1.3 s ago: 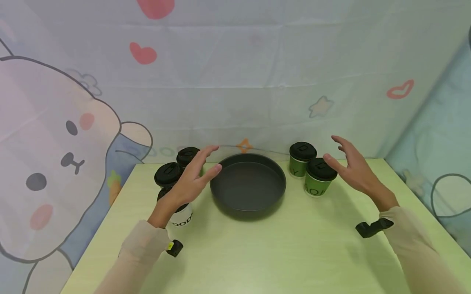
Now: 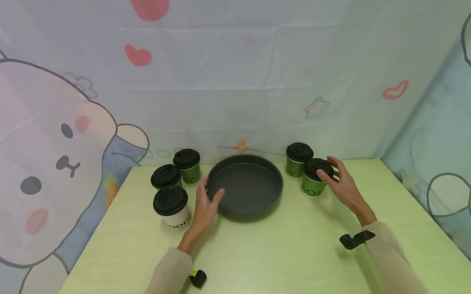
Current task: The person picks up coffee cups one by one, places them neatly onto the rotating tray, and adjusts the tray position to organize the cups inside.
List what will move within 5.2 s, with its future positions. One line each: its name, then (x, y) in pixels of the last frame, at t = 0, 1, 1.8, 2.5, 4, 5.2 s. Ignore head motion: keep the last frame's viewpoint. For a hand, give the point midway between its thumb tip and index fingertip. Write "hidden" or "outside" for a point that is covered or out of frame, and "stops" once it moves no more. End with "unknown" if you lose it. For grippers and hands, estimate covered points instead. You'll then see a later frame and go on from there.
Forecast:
green coffee cup with black lid: (316, 177) (316, 177) (315, 178) (314, 170) (250, 163) (225, 185)
left hand: (215, 180) (213, 190) stops
right hand: (317, 163) (313, 165) (307, 168) (306, 161) (245, 153) (219, 174)

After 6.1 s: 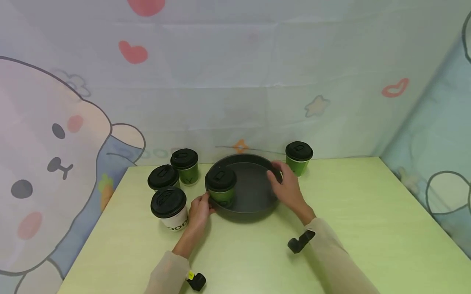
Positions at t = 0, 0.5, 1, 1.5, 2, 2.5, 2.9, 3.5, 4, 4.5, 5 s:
green coffee cup with black lid: (222, 186) (222, 186) (218, 180) (217, 179) (217, 173) (219, 170) stops
left hand: (210, 192) (210, 193) (210, 192) (210, 193) (210, 191) (210, 192) (209, 191) (213, 195) (191, 182) (182, 188) (185, 188)
right hand: (265, 166) (277, 176) (277, 186) (275, 184) (274, 188) (273, 193) (274, 185) stops

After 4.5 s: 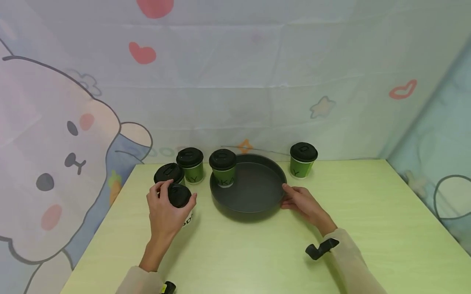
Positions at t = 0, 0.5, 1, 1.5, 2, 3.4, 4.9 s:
white coffee cup with black lid: (178, 204) (181, 204) (195, 195) (211, 183) (227, 181) (234, 190) (230, 190)
left hand: (186, 186) (190, 186) (203, 177) (216, 166) (233, 164) (239, 174) (211, 179)

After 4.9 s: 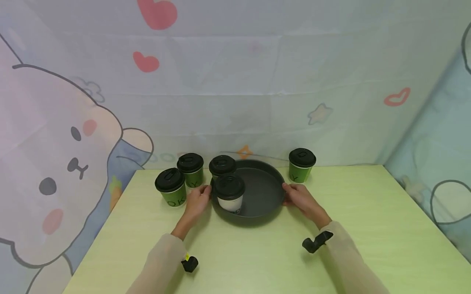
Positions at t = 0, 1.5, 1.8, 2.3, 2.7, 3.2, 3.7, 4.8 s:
green coffee cup with black lid: (223, 172) (227, 168) (229, 166) (232, 165) (234, 165) (237, 163) (239, 163) (242, 163)
white coffee cup with black lid: (230, 194) (224, 190) (222, 188) (221, 184) (221, 182) (221, 180) (221, 178) (221, 176)

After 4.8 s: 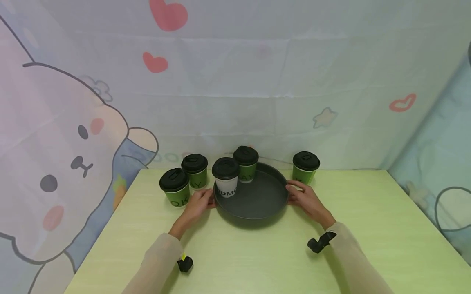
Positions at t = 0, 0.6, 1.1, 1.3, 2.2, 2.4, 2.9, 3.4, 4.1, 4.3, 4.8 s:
green coffee cup with black lid: (176, 187) (176, 187) (176, 187) (178, 188) (184, 189) (190, 187) (215, 185) (232, 189) (239, 196) stops
left hand: (214, 188) (205, 175) (178, 167) (179, 171) (188, 174) (195, 173) (217, 170) (234, 175) (242, 183) stops

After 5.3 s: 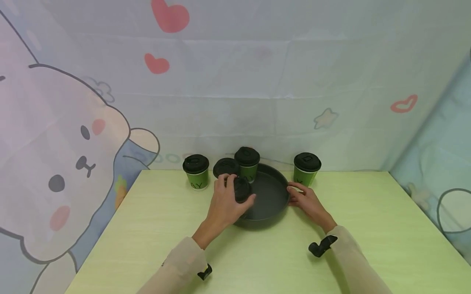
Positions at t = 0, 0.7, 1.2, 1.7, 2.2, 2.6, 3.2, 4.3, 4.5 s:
green coffee cup with black lid: (247, 165) (247, 165) (248, 165) (251, 165) (253, 165) (257, 165) (267, 168) (271, 171) (271, 171)
white coffee cup with black lid: (227, 176) (227, 176) (226, 176) (228, 173) (230, 171) (233, 169) (241, 167) (246, 166) (246, 166)
green coffee cup with black lid: (240, 198) (237, 198) (237, 198) (234, 196) (232, 194) (229, 191) (226, 183) stops
left hand: (243, 183) (208, 173) (215, 185) (216, 188) (216, 188) (215, 189) (216, 189) (215, 188) (208, 183)

